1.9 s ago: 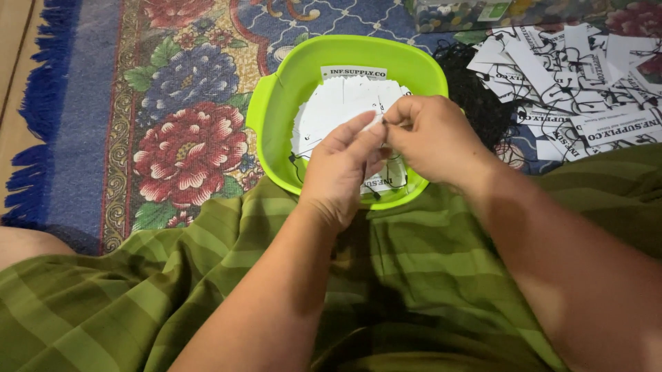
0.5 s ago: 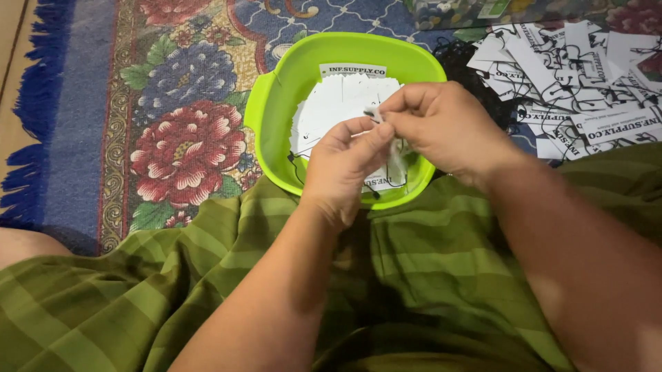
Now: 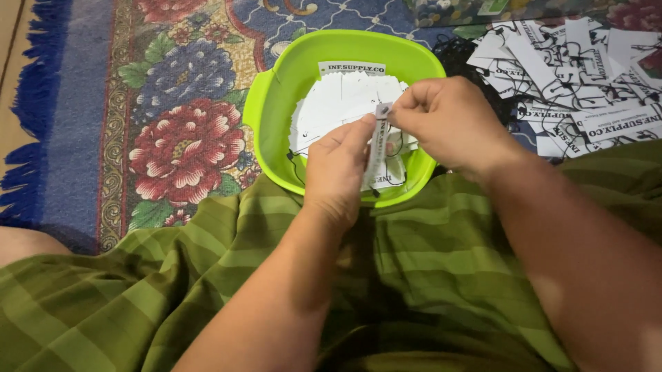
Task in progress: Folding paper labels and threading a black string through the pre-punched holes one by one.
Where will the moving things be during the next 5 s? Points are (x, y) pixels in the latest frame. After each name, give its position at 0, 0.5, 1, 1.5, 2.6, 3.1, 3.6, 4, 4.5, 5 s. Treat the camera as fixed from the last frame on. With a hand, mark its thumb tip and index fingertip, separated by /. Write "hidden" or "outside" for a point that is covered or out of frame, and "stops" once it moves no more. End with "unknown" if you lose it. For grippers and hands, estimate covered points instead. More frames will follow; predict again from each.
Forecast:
white paper label: (376, 148) (368, 143) (376, 142) (391, 156) hidden hidden hidden hidden hidden hidden
black string loop: (387, 115) (368, 119) (375, 117) (389, 127) hidden hidden hidden hidden hidden hidden
black string loop: hidden hidden hidden hidden hidden hidden (367, 119) (385, 133) (399, 114) (388, 121)
left hand: (376, 118)/(377, 128) (366, 123)/(367, 118) (368, 126)/(366, 122) (395, 145)/(377, 120) (390, 142)/(375, 122) (391, 144)/(381, 124) (384, 146)/(384, 118) (384, 135)/(381, 132) (340, 127)/(349, 120) (349, 130)/(359, 122)
right hand: (397, 120)/(399, 127) (390, 127)/(387, 131) (393, 127)/(391, 130) (398, 127)/(393, 130) (480, 110)/(476, 109) (516, 70)/(514, 55) (389, 134)/(365, 133) (398, 136)/(392, 123) (465, 112)/(460, 108) (501, 80)/(502, 51)

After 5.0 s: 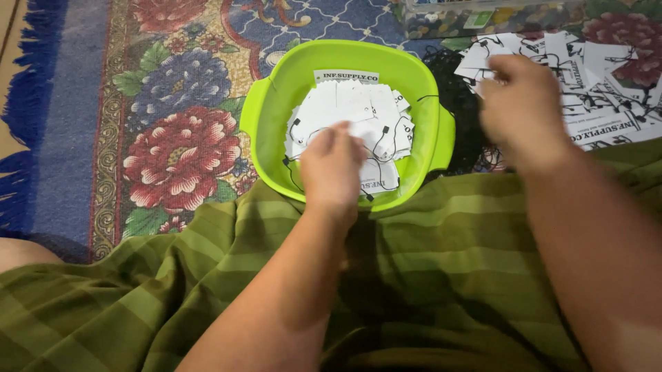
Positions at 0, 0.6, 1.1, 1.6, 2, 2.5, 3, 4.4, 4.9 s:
white paper label: hidden hidden hidden hidden (361, 148) (365, 138) (381, 142) (377, 162) (352, 160)
black string loop: (382, 128) (369, 136) (361, 135) (391, 135) (380, 135) (380, 114) (383, 104) (364, 129) (358, 130)
left hand: (344, 136)/(354, 128) (371, 135)/(386, 149) (363, 135)/(379, 150) (350, 157)/(335, 103) (342, 154)/(342, 151) (355, 116)/(359, 110) (377, 123)/(380, 102) (367, 139)/(361, 116) (339, 130)/(341, 116)
right hand: (488, 89)/(489, 61) (377, 134)/(366, 142) (373, 136)/(368, 141) (408, 125)/(401, 131) (396, 131)/(388, 132) (389, 114)/(384, 116) (396, 102)/(392, 107) (378, 136)/(368, 134) (374, 144)/(371, 131)

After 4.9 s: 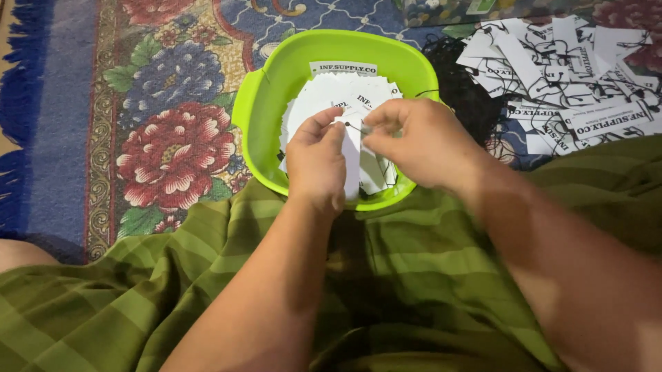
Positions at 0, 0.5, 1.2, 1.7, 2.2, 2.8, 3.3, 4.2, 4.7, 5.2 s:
white paper label: (351, 157) (363, 162) (355, 160) (358, 155) (360, 160) (364, 156) (388, 148) (379, 158) (508, 44) hidden
left hand: (337, 127)/(339, 112) (365, 116)/(370, 114) (356, 115)/(365, 116) (345, 112)/(356, 111) (338, 116)/(353, 125) (339, 111)/(362, 119) (347, 117)/(366, 125) (359, 129)/(368, 144) (365, 166)/(351, 136) (327, 159)/(330, 153)
right hand: (371, 142)/(368, 128) (375, 140)/(369, 140) (367, 127)/(362, 126) (368, 132)/(360, 127) (379, 132)/(372, 133) (361, 130)/(356, 129) (366, 129)/(360, 130) (384, 122)/(380, 117) (529, 60)/(529, 53) (455, 97)/(462, 90)

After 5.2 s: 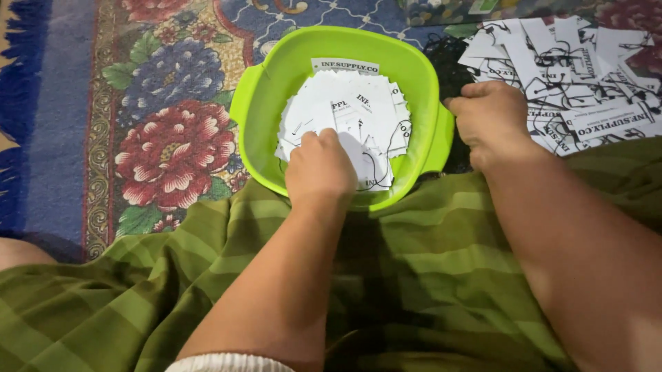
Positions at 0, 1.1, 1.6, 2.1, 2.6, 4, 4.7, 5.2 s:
black string loop: hidden hidden hidden hidden (388, 125) (393, 137) (389, 143) (386, 150)
left hand: (328, 158)/(331, 152) (359, 164)/(368, 144) (351, 164)/(364, 158) (407, 136)/(401, 97) (363, 115)/(372, 113) (407, 151)/(387, 111) (382, 136)/(385, 139) (379, 135)/(386, 142)
right hand: (456, 98)/(463, 91) (420, 89)/(408, 82) (531, 15)/outside (458, 64)/(456, 34) (418, 126)/(401, 117) (406, 117)/(392, 97) (405, 128)/(401, 132) (391, 148)/(383, 134)

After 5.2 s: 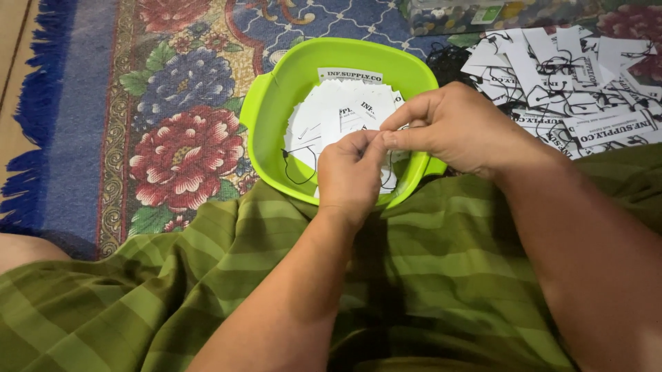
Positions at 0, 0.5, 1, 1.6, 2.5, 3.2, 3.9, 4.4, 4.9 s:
white paper label: (330, 131) hidden hidden hidden (398, 137) (353, 105) (365, 103) (377, 125) (395, 128)
black string loop: (388, 153) (390, 149) (388, 167) (383, 161) (396, 101) (382, 169) (383, 161) (381, 158) (379, 164)
left hand: (381, 138)/(388, 145) (360, 146)/(367, 115) (368, 136)/(330, 89) (366, 137)/(367, 127) (395, 167)/(394, 156) (366, 147)/(365, 144) (366, 145)/(373, 144) (356, 143)/(368, 145) (360, 136)/(369, 124)
right hand: (393, 151)/(385, 137) (391, 129)/(388, 130) (380, 139)/(375, 135) (385, 137)/(382, 136) (404, 98)/(404, 97) (384, 142)/(383, 144) (386, 147)/(383, 144) (382, 143)/(373, 129) (374, 134)/(361, 133)

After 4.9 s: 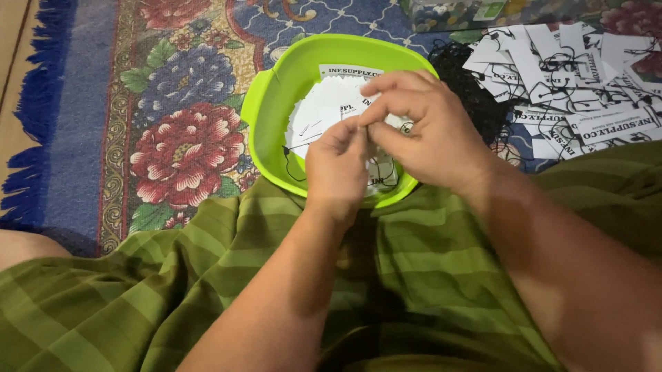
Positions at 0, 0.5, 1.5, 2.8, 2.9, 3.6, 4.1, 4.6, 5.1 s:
white paper label: (397, 124) (360, 140) (364, 158) (373, 164) (374, 163) (362, 151) (373, 166) stops
black string loop: (381, 160) (375, 140) (377, 148) (381, 153) (383, 155) (374, 156) (386, 156) (383, 158) (380, 158)
left hand: (362, 133)/(371, 121) (350, 129)/(350, 120) (348, 119)/(356, 121) (362, 128)/(363, 120) (363, 128)/(365, 122) (356, 118)/(360, 117) (362, 127)/(364, 118) (361, 123)/(354, 115) (365, 127)/(361, 120)
right hand: (375, 130)/(363, 129) (380, 143)/(379, 140) (374, 135)/(371, 135) (381, 140)/(375, 141) (382, 138)/(378, 139) (370, 135)/(367, 138) (381, 136)/(377, 137) (374, 138)/(371, 138) (373, 145)/(370, 145)

